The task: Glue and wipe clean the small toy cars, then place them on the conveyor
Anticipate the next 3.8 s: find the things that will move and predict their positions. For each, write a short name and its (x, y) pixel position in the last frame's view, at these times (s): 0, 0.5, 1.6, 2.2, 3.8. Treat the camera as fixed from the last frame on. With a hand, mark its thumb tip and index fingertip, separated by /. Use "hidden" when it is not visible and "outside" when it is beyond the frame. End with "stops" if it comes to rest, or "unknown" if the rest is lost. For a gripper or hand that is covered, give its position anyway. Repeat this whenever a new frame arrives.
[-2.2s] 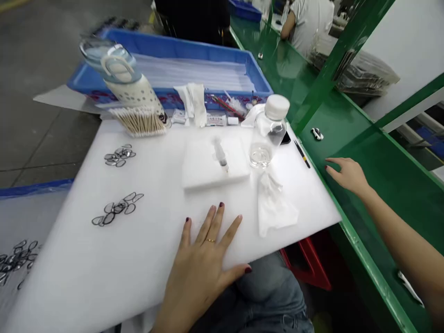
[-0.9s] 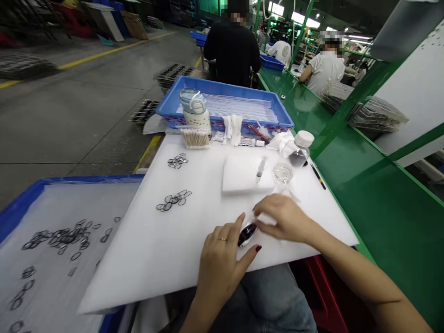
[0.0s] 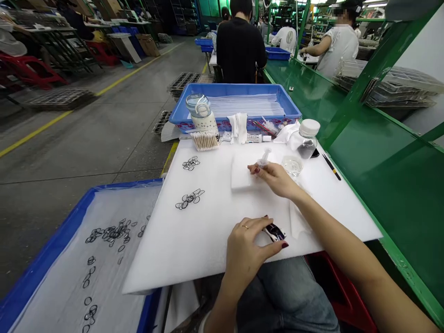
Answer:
glue syringe with orange tip: (262, 162) (303, 198) (305, 205) (308, 206) (316, 198)
right hand: (252, 167)/(252, 173) (331, 189)/(310, 209) (328, 187)/(313, 215) (331, 189)/(314, 216) (311, 167)/(307, 210)

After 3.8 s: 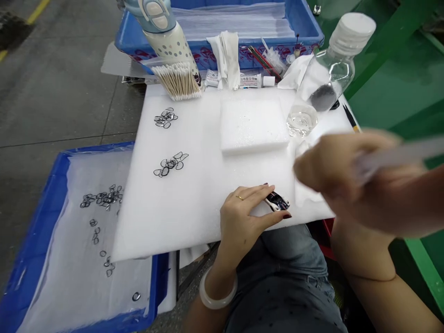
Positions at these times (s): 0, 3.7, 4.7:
black and white toy car: (277, 201) (266, 194) (266, 194)
glue syringe with orange tip: (368, 165) (272, 103) (272, 103)
white wiping cloth: (304, 185) hidden (422, 7)
clear plastic bottle with white cap: (327, 78) hidden (353, 77)
left hand: (291, 214)/(277, 190) (215, 197)/(217, 189) (214, 169)/(213, 166)

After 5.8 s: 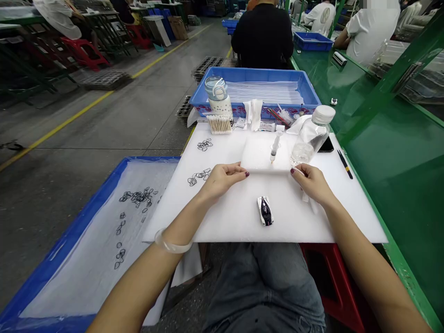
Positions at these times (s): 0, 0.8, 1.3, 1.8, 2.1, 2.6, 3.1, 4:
white wiping cloth: (309, 196) (310, 196) (330, 215) (254, 212) (279, 206) (289, 208) (280, 213) (280, 213)
small black-rimmed window piece: hidden hidden (251, 208) (243, 216) (246, 216) (259, 206) hidden hidden
left hand: (251, 175)/(250, 174) (250, 173)/(247, 174) (249, 208)/(252, 206) (247, 214)/(249, 211) (248, 215)/(250, 213) (261, 214)/(259, 208) (266, 217)/(266, 210) (260, 214)/(261, 204)
right hand: (292, 170)/(295, 177) (292, 170)/(294, 176) (334, 195)/(337, 202) (257, 219)/(249, 216) (278, 214)/(270, 210) (287, 207)/(284, 210) (274, 212)/(274, 212) (272, 211)/(274, 213)

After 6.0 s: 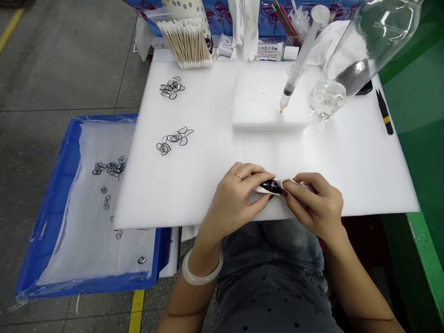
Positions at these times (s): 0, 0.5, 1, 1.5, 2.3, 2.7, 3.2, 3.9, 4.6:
black and white toy car: (271, 187) (273, 187) (275, 186) (274, 190) (274, 189) (275, 190) (388, 168) outside outside
black and white toy car: hidden hidden hidden (415, 67) (415, 67) (415, 67) (415, 67) (415, 67) outside
white wiping cloth: (288, 185) (291, 195) (297, 182) (296, 182) (282, 200) (326, 151) (331, 158) stops
left hand: (269, 189)/(277, 177) (269, 189)/(277, 177) (267, 188)/(274, 175) (269, 192)/(275, 180) (269, 192)/(276, 180) (269, 191)/(278, 178) (275, 197)/(273, 170) (272, 195)/(278, 179) (269, 187)/(278, 179)
right hand: (290, 191)/(281, 186) (294, 199)/(287, 198) (301, 185)/(296, 182) (300, 184)/(296, 180) (287, 206)/(280, 206) (323, 169)/(317, 151) (374, 184)/(410, 155) outside outside

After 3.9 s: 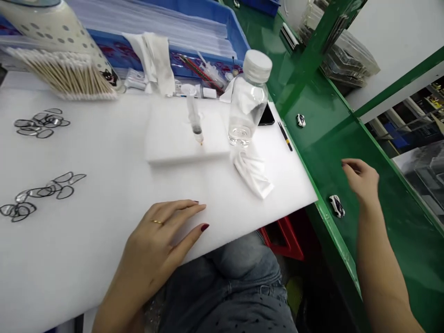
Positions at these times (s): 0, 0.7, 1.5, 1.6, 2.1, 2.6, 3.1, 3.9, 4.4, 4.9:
black and white toy car: (300, 120) (311, 126) (203, 215) (205, 217) (206, 209) (204, 207) (203, 208) (203, 208) stops
glue syringe with orange tip: (195, 118) (195, 118) (200, 115) (203, 118) (224, 154) (235, 176) (234, 178) (239, 177) (243, 178) (240, 140)
left hand: (202, 225)/(206, 207) (198, 218)/(206, 207) (209, 234)/(207, 220) (208, 236)/(206, 217) (203, 219)/(202, 197) (201, 216)/(200, 198) (202, 216)/(199, 197) (203, 216)/(201, 197) (203, 216)/(200, 198) (207, 221)/(202, 201)
right hand: (339, 164)/(340, 164) (312, 118)/(322, 122) (199, 133)/(215, 131) (195, 131)/(210, 134) (215, 166)/(218, 170) (273, 152)/(242, 187) (273, 153)/(242, 188) (273, 154)/(246, 188) (279, 153)/(247, 190) unknown

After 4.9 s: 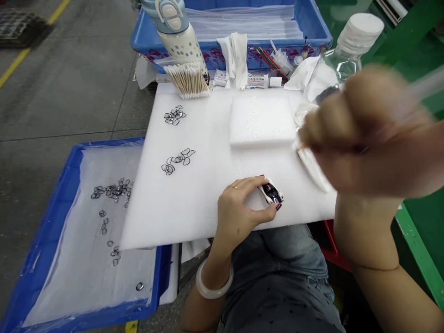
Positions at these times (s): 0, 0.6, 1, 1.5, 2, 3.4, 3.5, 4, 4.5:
glue syringe with orange tip: (392, 109) (273, 95) stops
white wiping cloth: (314, 168) (314, 168) (318, 160) (329, 168) hidden (309, 177) (310, 179) (320, 183) (289, 212)
small black-rimmed window piece: hidden hidden hidden hidden (184, 162) (253, 202) (250, 201) (238, 200) (238, 203)
left hand: (272, 201)/(270, 183) (268, 206)/(272, 186) (272, 206)/(274, 186) (174, 158)/(178, 154) (179, 167)/(186, 166) (252, 198)/(256, 192) (250, 198)/(254, 192) (239, 204)/(248, 195) (240, 208)/(246, 197)

